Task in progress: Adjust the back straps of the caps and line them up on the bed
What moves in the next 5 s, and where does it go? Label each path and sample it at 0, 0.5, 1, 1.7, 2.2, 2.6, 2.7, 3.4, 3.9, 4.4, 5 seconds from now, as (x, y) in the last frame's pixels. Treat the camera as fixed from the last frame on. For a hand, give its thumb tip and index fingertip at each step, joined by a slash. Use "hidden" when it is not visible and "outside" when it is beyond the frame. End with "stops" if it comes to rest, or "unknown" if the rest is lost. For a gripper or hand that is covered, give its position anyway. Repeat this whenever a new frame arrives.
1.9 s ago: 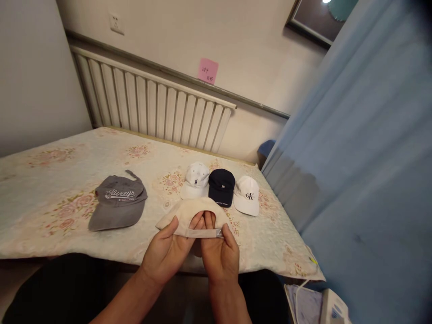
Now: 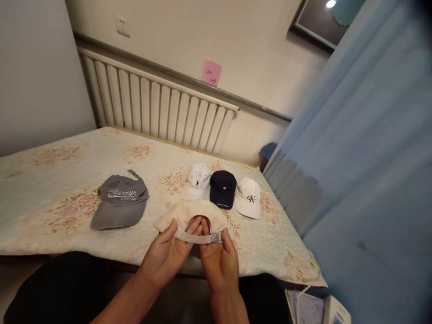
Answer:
cream baseball cap: (192, 219) (193, 219) (197, 218) (191, 222) (183, 225) stops
left hand: (178, 220)/(190, 216) (181, 222)/(193, 216) (193, 225)/(200, 213) (202, 240)/(203, 239) (197, 241)/(192, 248) (193, 239)/(191, 247) stops
right hand: (225, 225)/(216, 216) (224, 225)/(215, 215) (227, 225)/(219, 214) (213, 232)/(202, 225) (207, 235)/(195, 239) (206, 236)/(193, 236) (206, 236)/(192, 235) (203, 237)/(192, 232) (203, 237)/(194, 231) (203, 238)/(194, 236) (204, 239)/(195, 235)

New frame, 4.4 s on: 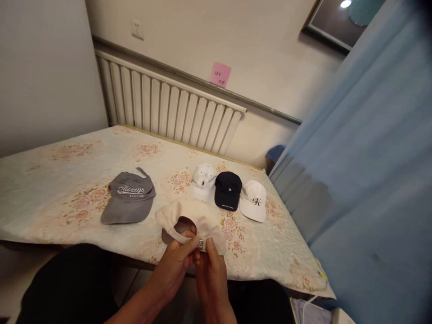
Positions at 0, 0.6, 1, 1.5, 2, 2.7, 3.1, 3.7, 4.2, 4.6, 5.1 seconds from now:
cream baseball cap: (190, 224) (190, 225) (191, 225) (190, 223) (187, 218) (186, 214) (186, 216) (189, 214) (187, 214) (188, 210) (188, 210)
left hand: (200, 237)/(197, 244) (201, 237)/(198, 246) (202, 238)/(199, 245) (201, 235)/(197, 242) (199, 230)/(195, 238) (193, 228)/(201, 228) (196, 229)/(198, 231) (197, 235)/(195, 224) (199, 243)/(196, 241) (196, 241)/(202, 232) (197, 235)/(200, 235)
right hand: (210, 237)/(201, 235) (211, 239)/(202, 235) (210, 239)/(200, 238) (214, 232)/(206, 228) (211, 230)/(200, 229) (215, 226)/(206, 218) (207, 233)/(205, 220) (207, 231)/(202, 226) (208, 230)/(201, 227) (208, 231)/(206, 230) (207, 232)/(206, 238)

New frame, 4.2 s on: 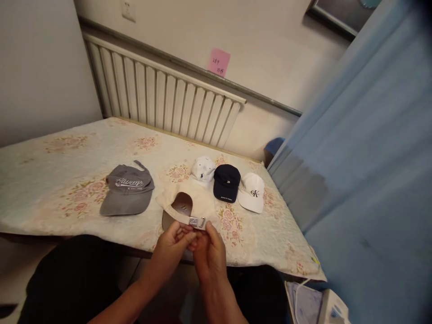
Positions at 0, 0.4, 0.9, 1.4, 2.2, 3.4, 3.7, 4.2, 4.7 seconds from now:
cream baseball cap: (186, 205) (187, 201) (186, 201) (185, 202) (190, 206) (203, 211) (204, 211) (206, 214) (209, 214)
left hand: (198, 232)/(195, 231) (195, 231)/(201, 222) (197, 224)/(199, 224) (196, 233)/(201, 231) (201, 224)/(203, 230) (193, 217)/(196, 220) (190, 215)/(192, 208) (189, 218)/(189, 205) (181, 215)/(184, 204)
right hand: (207, 220)/(200, 218) (207, 221)/(205, 220) (206, 222)/(205, 227) (206, 222)/(203, 226) (207, 221)/(203, 219) (224, 210)/(221, 200) (224, 211)/(223, 201) (225, 214)/(224, 202) (227, 216)/(227, 205)

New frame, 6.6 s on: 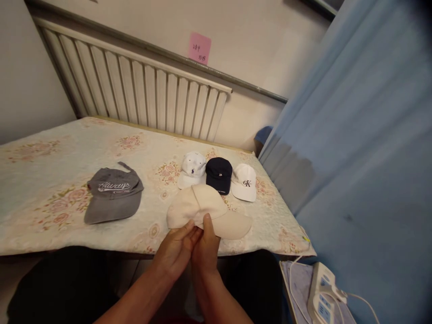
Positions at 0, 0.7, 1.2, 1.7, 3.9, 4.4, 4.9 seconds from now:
cream baseball cap: (203, 210) (201, 217) (199, 220) (192, 223) (188, 212) (190, 209) (188, 217)
left hand: (198, 223)/(198, 210) (185, 218)/(189, 205) (177, 220)/(186, 212) (171, 222)/(182, 217) unknown
right hand: (209, 216)/(216, 206) (203, 225)/(198, 228) (218, 216)/(211, 205) (214, 218)/(205, 210) (204, 218)/(208, 203) (213, 213)/(214, 202) (206, 216)/(206, 206)

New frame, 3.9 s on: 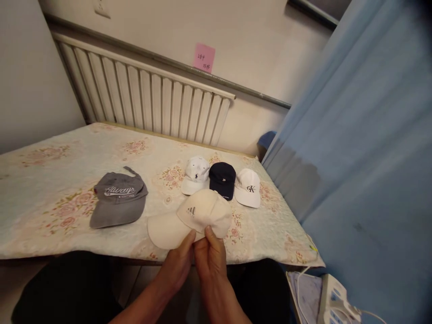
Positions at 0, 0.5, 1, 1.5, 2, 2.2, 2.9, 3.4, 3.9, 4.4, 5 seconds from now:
cream baseball cap: (193, 218) (194, 215) (192, 223) (187, 221) (184, 219) (184, 220) (185, 218) (182, 218) (184, 217) (185, 215) (191, 207)
right hand: (208, 225)/(213, 209) (218, 220)/(219, 208) (211, 223)/(210, 212) (208, 225)/(208, 213) (216, 222)/(216, 211) (217, 222)/(216, 212) (210, 225)/(213, 214) (208, 225)/(210, 213) (215, 223)/(214, 215) stops

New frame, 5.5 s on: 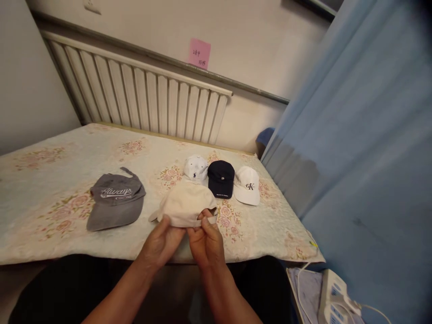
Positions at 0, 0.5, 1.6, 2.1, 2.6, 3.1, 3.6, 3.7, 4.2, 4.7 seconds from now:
cream baseball cap: (186, 206) (181, 205) (177, 204) (182, 208) (186, 207) stops
left hand: (167, 210)/(176, 194) (185, 218)/(181, 199) (168, 210)/(165, 194) (175, 214)/(173, 194) (170, 211)/(174, 196) (173, 216)/(175, 198) (174, 218)/(175, 200) (174, 218)/(176, 201) stops
right hand: (203, 217)/(204, 209) (193, 217)/(190, 211) (205, 212)/(206, 209) (213, 208)/(206, 202) (207, 218)/(208, 200) (209, 216)/(209, 201) (211, 216)/(211, 204) (211, 216)/(211, 204) (212, 218)/(212, 206) (212, 219)/(212, 210)

